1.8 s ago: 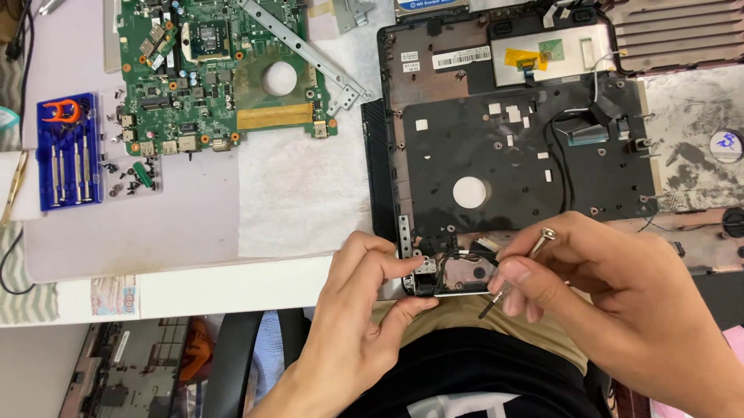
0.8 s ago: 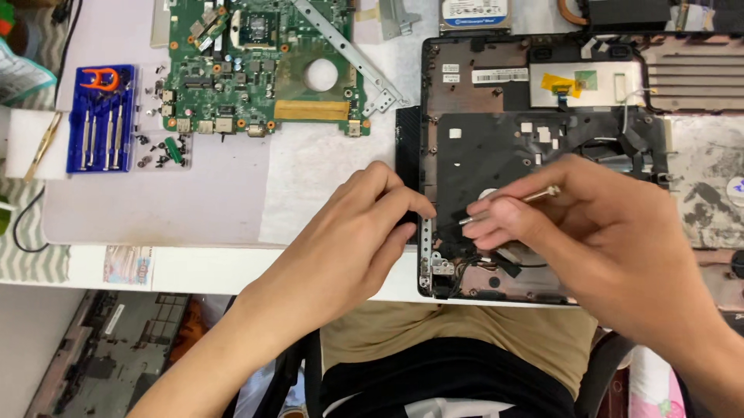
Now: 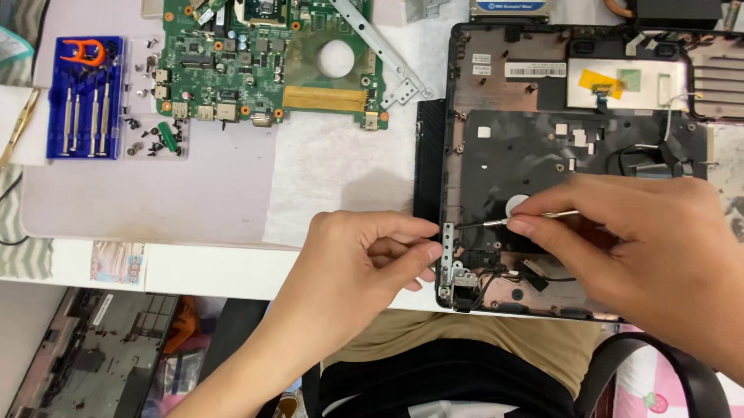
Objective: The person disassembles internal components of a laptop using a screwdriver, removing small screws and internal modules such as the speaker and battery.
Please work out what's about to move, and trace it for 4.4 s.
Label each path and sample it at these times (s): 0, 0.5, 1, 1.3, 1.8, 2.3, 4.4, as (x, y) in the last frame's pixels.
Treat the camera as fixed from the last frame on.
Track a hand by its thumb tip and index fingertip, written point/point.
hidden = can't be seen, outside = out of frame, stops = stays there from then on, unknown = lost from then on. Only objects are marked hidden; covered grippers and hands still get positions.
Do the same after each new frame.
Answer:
small silver precision screwdriver: (517, 219) (511, 218) (510, 219) (511, 252) (522, 265) (520, 266) (602, 344)
left hand: (437, 252)/(441, 240) (445, 252)/(442, 234) (440, 252)/(439, 230) (424, 277)/(437, 253) (415, 291)/(431, 275) (411, 266)/(428, 269) outside
right hand: (520, 222)/(522, 220) (525, 217)/(508, 217) (525, 215)/(512, 218) (524, 247)/(520, 250) (532, 263)/(518, 266) (535, 262)/(518, 266) (583, 327)/(586, 292)

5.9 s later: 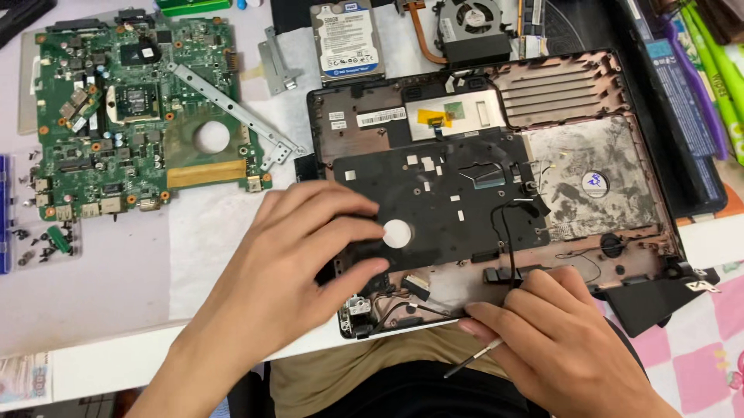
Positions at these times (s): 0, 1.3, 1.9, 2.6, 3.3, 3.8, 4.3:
small silver precision screwdriver: (486, 349) (512, 379) (510, 379) hidden hidden hidden (534, 159)
black laptop cable bundle: (511, 261) (544, 286) (542, 291) (529, 267) (510, 266) (526, 251) (526, 251)
left hand: (385, 266)/(383, 235) (449, 272)/(441, 260) (446, 265)/(447, 269) (391, 165)/(411, 138) (423, 148)/(424, 126) (435, 149)/(432, 137) (432, 139)/(429, 144)
right hand: (466, 327)/(477, 315) (487, 342)/(490, 328) (486, 347)/(485, 327) (486, 334)/(486, 315) (485, 305)/(493, 303) (500, 302)/(501, 292) (525, 150)/(508, 122)

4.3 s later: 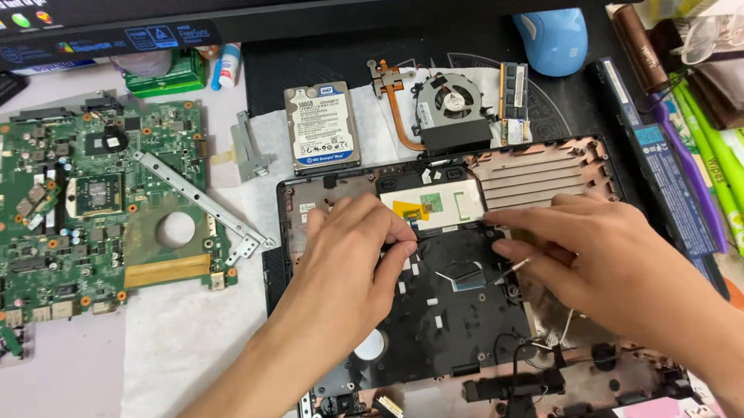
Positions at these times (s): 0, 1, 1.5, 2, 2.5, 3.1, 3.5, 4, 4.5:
small silver precision screwdriver: (520, 265) (493, 245) (496, 256) (516, 245) (515, 250) (493, 243) (488, 233) stops
left hand: (407, 247)/(404, 252) (358, 249)/(365, 241) (300, 232)/(317, 227) (283, 247)/(303, 226) (292, 253)/(312, 233) (312, 259)/(319, 240) (310, 256)/(326, 238) (313, 259)/(328, 240) (306, 256)/(325, 238)
right hand: (510, 255)/(492, 220) (490, 242)/(507, 236) (500, 240)/(502, 228) (526, 242)/(496, 228) (522, 244)/(495, 234) (504, 240)/(507, 234) (496, 231)/(511, 243) (495, 229)/(509, 240) (494, 230)/(504, 237)

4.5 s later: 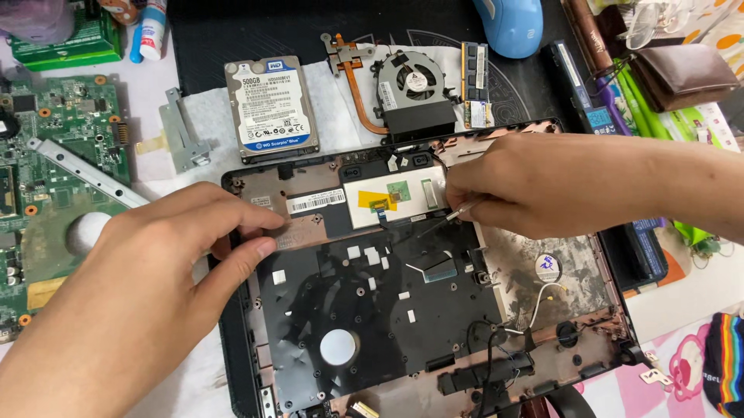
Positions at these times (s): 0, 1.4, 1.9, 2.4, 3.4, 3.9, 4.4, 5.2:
small silver precision screwdriver: (457, 214) (541, 223) (627, 229) (642, 236) (598, 266) hidden hidden (612, 271)
small circuit module with white label and short cable: (393, 163) (393, 163) (393, 163) (393, 163) (401, 146) (407, 144) (409, 134) (411, 117)
left hand: (261, 250)/(283, 229) (264, 213)/(272, 196) (329, 229)/(334, 202) (340, 227)/(339, 193) (400, 145)/(398, 139) (406, 137)/(408, 149) (397, 143)/(396, 150) (408, 118)/(411, 121)
right hand: (463, 211)/(472, 218) (561, 226)/(526, 223) (656, 241)/(646, 230) (710, 240)/(664, 235) (649, 263)/(612, 253) unknown

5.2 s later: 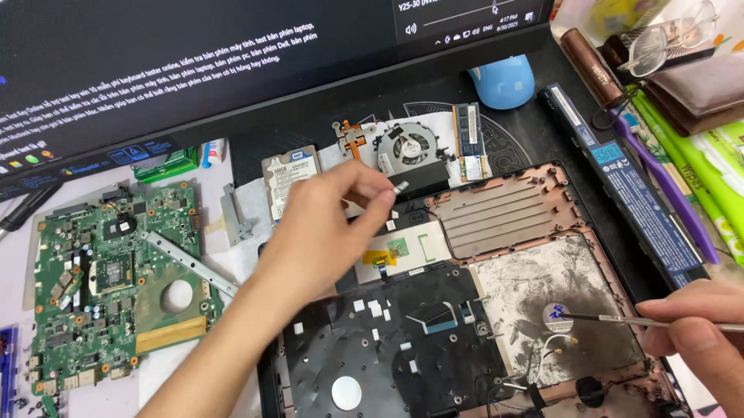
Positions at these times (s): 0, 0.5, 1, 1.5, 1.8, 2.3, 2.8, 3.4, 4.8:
small silver precision screwdriver: (643, 322) (617, 319) (612, 312) (602, 323) (595, 334) (586, 363) (600, 358) (606, 349) (600, 355)
small circuit module with white label and short cable: (400, 188) (311, 188) (300, 271) (313, 368) (314, 378) (292, 258) (340, 186) (356, 185) (347, 176)
left hand: (383, 197)/(389, 198) (298, 203)/(309, 195) (263, 299)/(284, 294) outside/(208, 377) outside/(203, 387) (251, 293)/(236, 257) (320, 201)/(314, 172) (335, 183)/(339, 169) (360, 234)/(358, 231)
right hand: (684, 326)/(643, 305) (667, 320)/(626, 306) (645, 308)/(624, 293) (639, 314)/(611, 308) (634, 337)/(602, 319) (599, 364)/(566, 347) (613, 366)/(578, 344) (616, 349)/(582, 336) (608, 360)/(574, 343)

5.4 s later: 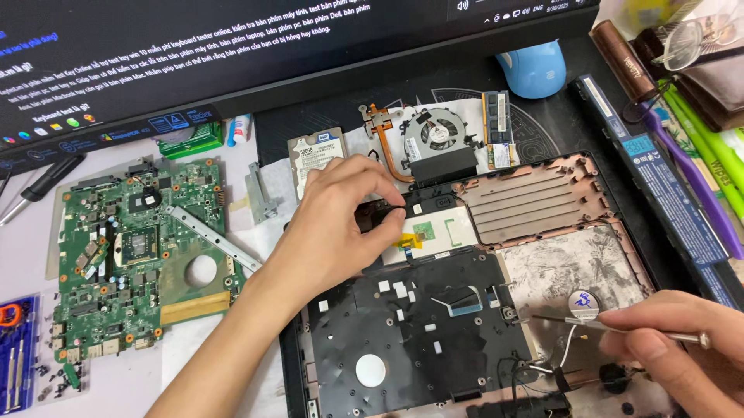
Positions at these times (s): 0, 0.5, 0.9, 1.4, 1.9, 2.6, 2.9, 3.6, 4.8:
small silver precision screwdriver: (620, 329) (613, 321) (660, 303) (655, 245) (708, 267) outside outside (654, 416) (681, 377)
left hand: (400, 217)/(397, 214) (399, 211)/(400, 199) (399, 219)/(398, 200) (447, 298)/(447, 278) (443, 309)/(446, 291) (444, 326)/(455, 299) (444, 331)/(454, 300) (296, 335)/(313, 327) outside
right hand: (637, 333)/(604, 319) (636, 332)/(601, 311) (650, 300)/(620, 287) (672, 270)/(651, 254) (730, 277)/(697, 268) outside/(728, 369) outside outside/(643, 409) (698, 394)/(667, 376)

